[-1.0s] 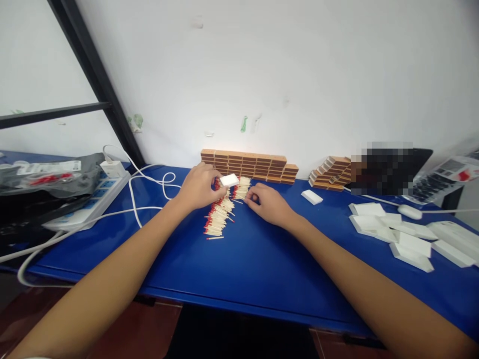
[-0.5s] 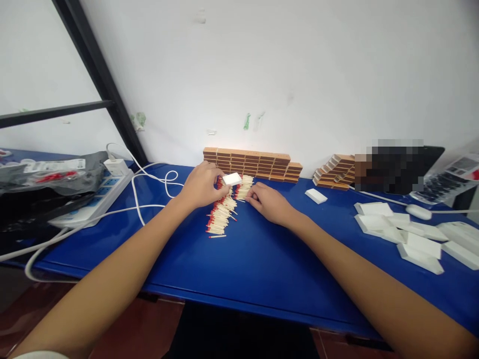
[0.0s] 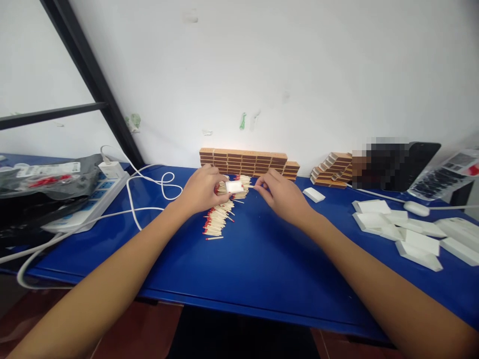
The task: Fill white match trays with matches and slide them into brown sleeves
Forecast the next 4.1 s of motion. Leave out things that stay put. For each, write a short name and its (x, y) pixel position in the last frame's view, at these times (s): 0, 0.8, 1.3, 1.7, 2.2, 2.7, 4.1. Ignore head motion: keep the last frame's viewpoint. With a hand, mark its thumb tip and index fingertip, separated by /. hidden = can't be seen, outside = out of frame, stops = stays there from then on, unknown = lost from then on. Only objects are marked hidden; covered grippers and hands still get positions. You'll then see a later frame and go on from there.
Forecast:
white match tray: (234, 186) (231, 180) (231, 181) (231, 183) (233, 185) (237, 189) (246, 198)
red-tipped wooden match: hidden (240, 200) (240, 202) (245, 201) (247, 207) (252, 197) (247, 200)
left hand: (230, 194)/(226, 188) (226, 187)/(224, 182) (227, 188)/(224, 184) (227, 189)/(224, 186) (228, 191)/(227, 185) (232, 196)/(230, 189) (243, 206)/(245, 193)
right hand: (258, 187)/(258, 189) (244, 201)/(244, 199) (247, 202)/(247, 203) (252, 199)/(253, 202) (246, 210)/(254, 209) (259, 197)/(262, 201) (253, 198)/(255, 199)

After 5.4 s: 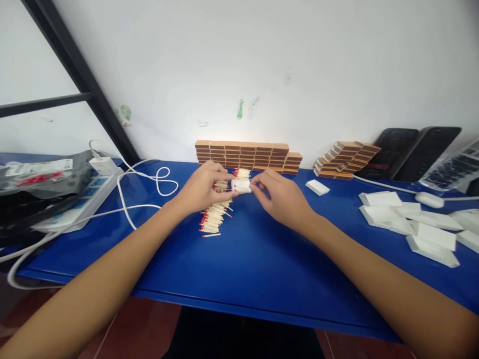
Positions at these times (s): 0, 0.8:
white match tray: (241, 185) (231, 177)
left hand: (238, 195)/(238, 182) (229, 184)/(226, 177)
right hand: (254, 188)/(253, 191) (245, 195)/(241, 194)

